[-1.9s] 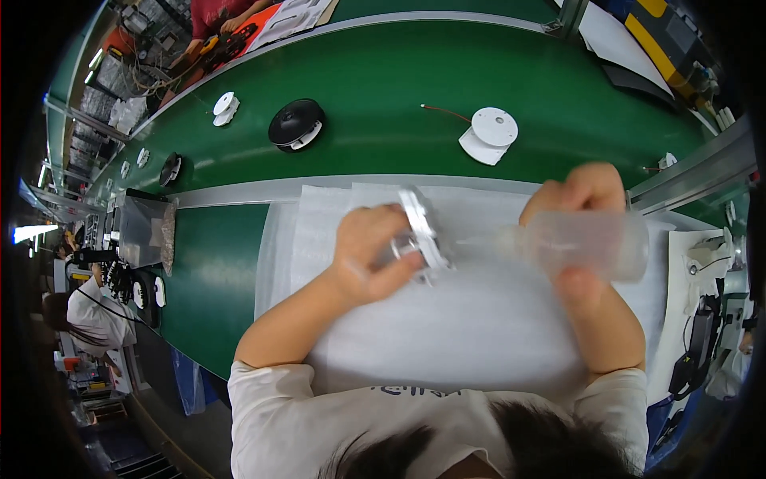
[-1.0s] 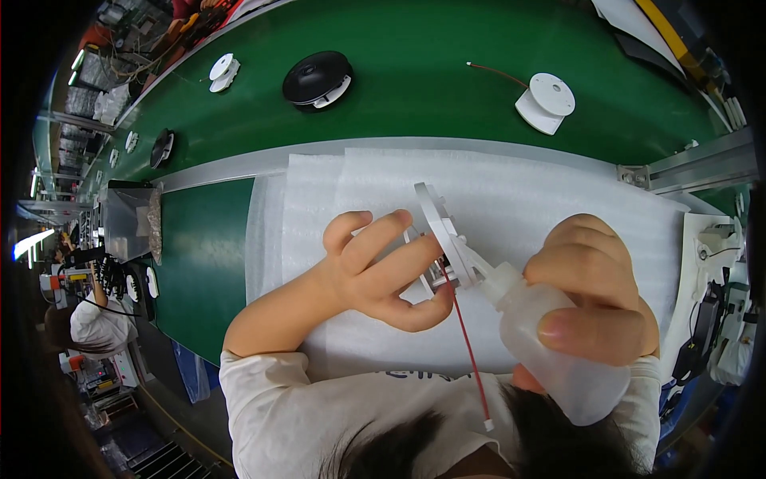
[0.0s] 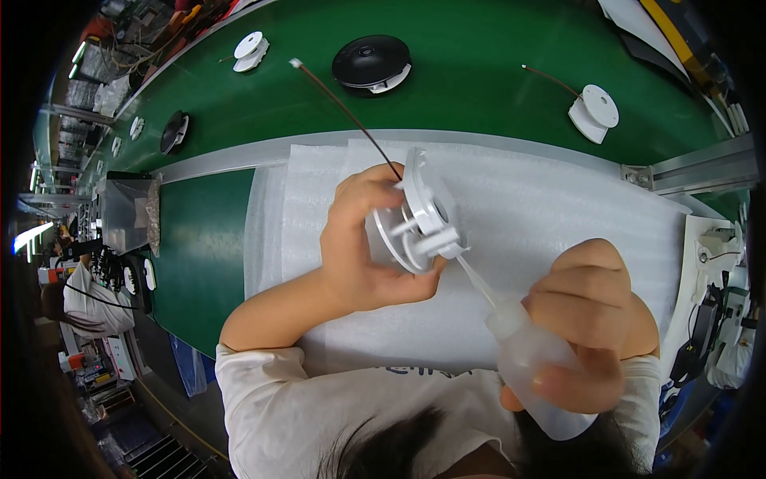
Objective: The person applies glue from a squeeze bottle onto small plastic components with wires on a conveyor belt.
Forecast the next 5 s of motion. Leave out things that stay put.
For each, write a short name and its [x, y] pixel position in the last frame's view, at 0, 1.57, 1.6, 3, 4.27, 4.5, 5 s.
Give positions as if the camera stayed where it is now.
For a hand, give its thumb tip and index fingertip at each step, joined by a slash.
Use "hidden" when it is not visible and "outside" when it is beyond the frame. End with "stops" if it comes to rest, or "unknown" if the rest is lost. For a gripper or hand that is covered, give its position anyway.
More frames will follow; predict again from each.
translucent glue squeeze bottle: [537, 369] [540, 355] [540, 355] [563, 325] [561, 327] [555, 333] [545, 334]
white plastic component with wire: [420, 216] [382, 173] [373, 158] [333, 96] stops
white plastic component with wire: [250, 51] [250, 51] [250, 51] [373, 4] [446, 211] [438, 209] [429, 192]
left hand: [434, 258]/[403, 201] [365, 182]/[378, 132] [357, 170]/[369, 125] [392, 16]/outside [439, 251]/[449, 269] [439, 244]/[446, 258] [435, 228]/[422, 199]
right hand: [496, 394]/[543, 379] [501, 374]/[550, 373] [501, 375]/[550, 382] [523, 343]/[577, 365] [510, 336]/[556, 300] [519, 301]/[543, 307] [509, 305]/[540, 315]

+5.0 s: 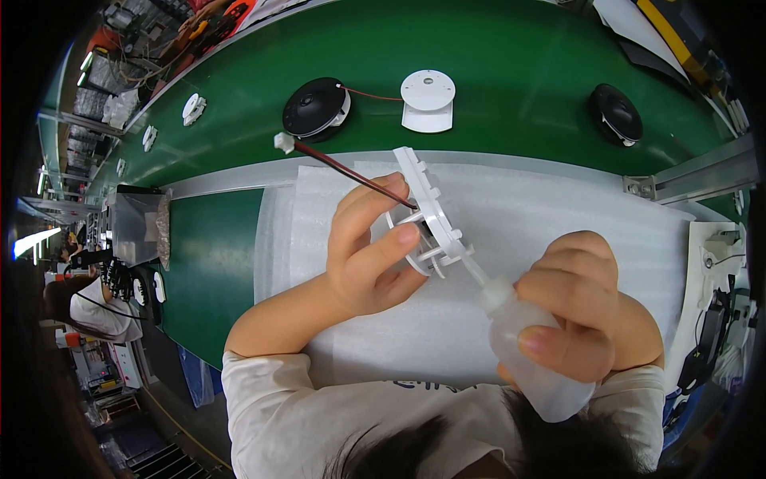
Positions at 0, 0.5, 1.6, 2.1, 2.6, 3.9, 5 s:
translucent glue squeeze bottle: [537, 353] [535, 360] [530, 357] [542, 355] [525, 163] [517, 163] [513, 161]
white plastic component with wire: [425, 216] [423, 223] [412, 217] [397, 189] [294, 109] [349, 102] [349, 102]
left hand: [435, 247]/[416, 224] [439, 271]/[398, 192] [399, 253]/[397, 181] [375, 219]/[376, 139] [317, 109]/[269, 88] [319, 124]/[312, 110] [313, 128]/[295, 107]
right hand: [504, 324]/[530, 336] [505, 333]/[530, 352] [502, 324]/[516, 345] [511, 341]/[537, 336] [531, 150]/[503, 149] [524, 148]/[496, 151] [519, 148]/[494, 151]

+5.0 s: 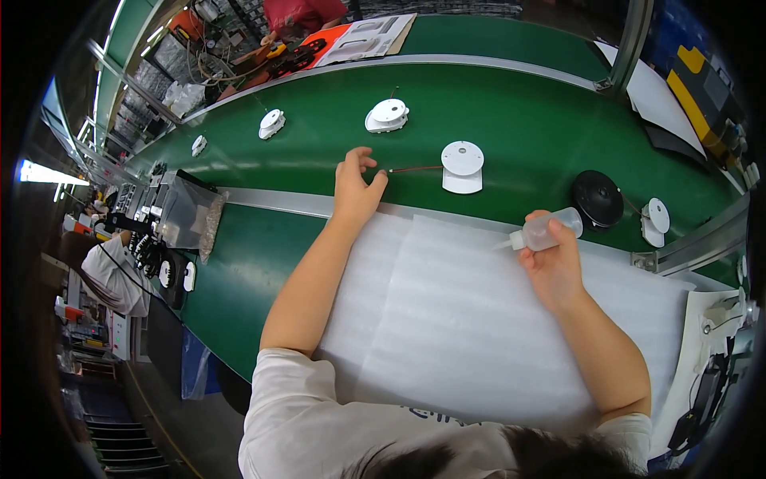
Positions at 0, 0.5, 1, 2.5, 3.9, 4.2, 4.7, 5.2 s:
translucent glue squeeze bottle: [548, 230] [544, 226] [538, 228] [595, 266] [537, 379] [529, 378] [527, 383] [531, 376]
white plastic component with wire: [387, 115] [387, 115] [416, 115] [442, 233] [465, 272] [461, 266] stops
left hand: [383, 175]/[370, 152] [389, 161]/[373, 143] [410, 131]/[391, 118] [450, 260]/[428, 228] [455, 304]/[459, 329] [448, 295]/[450, 302] [456, 302]/[436, 247] [459, 315]/[430, 238]
right hand: [554, 219]/[533, 221] [548, 216]/[526, 218] [541, 220]/[520, 221] [599, 284]/[578, 234] [514, 359]/[528, 353] [507, 355]/[522, 354] [505, 369]/[524, 369] [513, 355]/[525, 360]

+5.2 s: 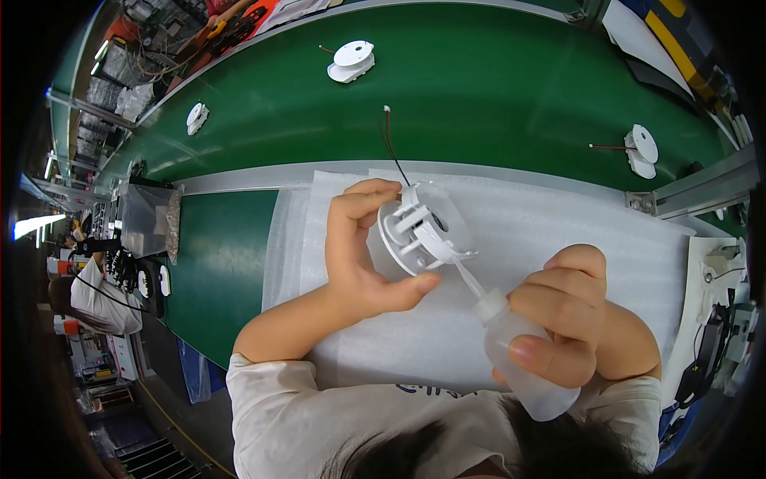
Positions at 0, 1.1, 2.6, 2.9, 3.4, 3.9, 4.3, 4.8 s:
translucent glue squeeze bottle: [528, 358] [504, 191] [583, 212] [588, 333] [552, 354] [553, 358] [546, 364] [532, 375]
white plastic component with wire: [424, 230] [304, 119] [638, 150] stops
white plastic component with wire: [351, 61] [351, 61] [375, 200] [425, 231] [435, 247] [442, 248] [437, 237] [428, 239]
left hand: [437, 282]/[389, 196] [331, 105]/[295, 100] [390, 218]/[364, 219] [419, 246]/[425, 270] [436, 268]/[435, 302] [429, 272]/[448, 309] [423, 264]/[435, 280] [435, 280]/[402, 215]
right hand: [506, 330]/[519, 344] [515, 177]/[478, 186] [615, 220]/[540, 183] [527, 397]/[581, 293] [487, 381]/[533, 324] [495, 373]/[541, 330] [496, 372]/[533, 342] [484, 382]/[524, 364]

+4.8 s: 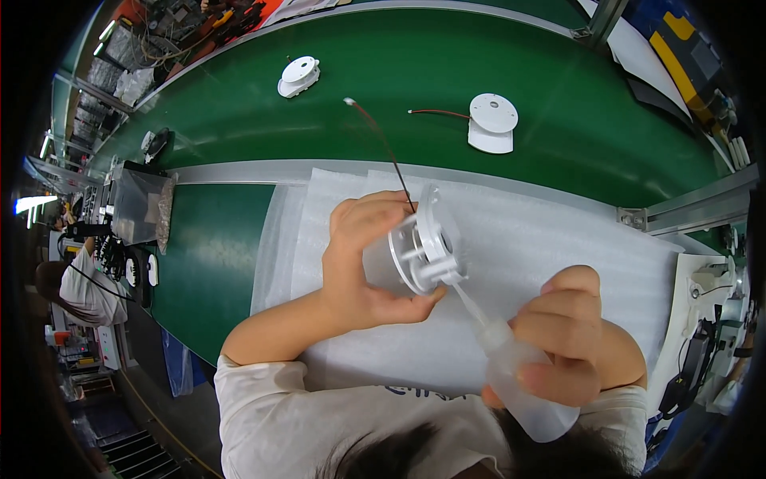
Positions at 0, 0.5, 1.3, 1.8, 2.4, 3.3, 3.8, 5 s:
translucent glue squeeze bottle: [529, 383] [530, 369] [523, 370] [542, 344] [511, 184] [514, 192] [576, 339] [539, 361]
white plastic component with wire: [427, 243] [428, 250] [409, 236] [362, 178] [311, 121] stops
white plastic component with wire: [298, 77] [298, 77] [298, 77] [298, 77] [298, 77] [398, 144] [426, 208] [447, 240]
left hand: [430, 285]/[403, 218] [431, 298]/[402, 214] [399, 285]/[382, 206] [360, 211]/[338, 154] [361, 87]/[325, 66] [411, 181]/[373, 122] [420, 230]/[409, 221] [433, 261]/[437, 255]
right hand: [481, 388]/[523, 372] [480, 376]/[520, 354] [494, 346]/[516, 355] [486, 349]/[514, 309] [529, 160]/[487, 188] [531, 167]/[492, 191] [525, 398]/[577, 300] [489, 369]/[533, 340]

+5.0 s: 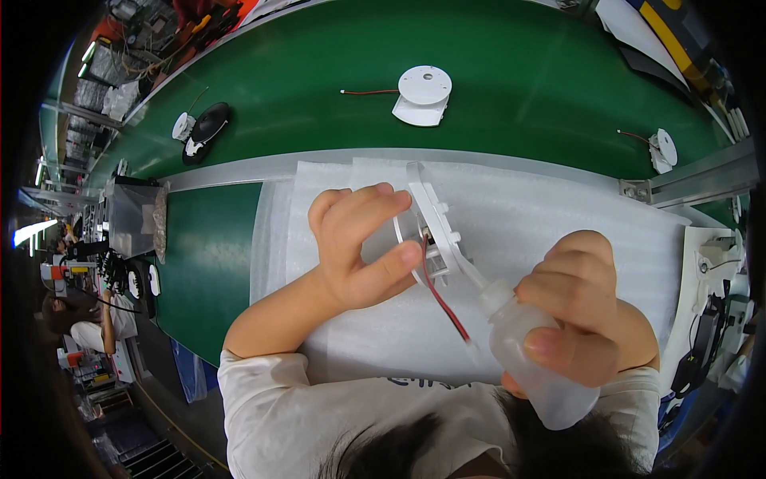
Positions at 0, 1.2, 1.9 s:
translucent glue squeeze bottle: [541, 357] [530, 353] [559, 323]
white plastic component with wire: [429, 228] [413, 219] [360, 155]
left hand: [427, 248]/[424, 244] [424, 273]/[387, 186] [361, 173]/[360, 129]
right hand: [488, 366]/[532, 336] [496, 345]/[529, 340] [510, 356]/[537, 289]

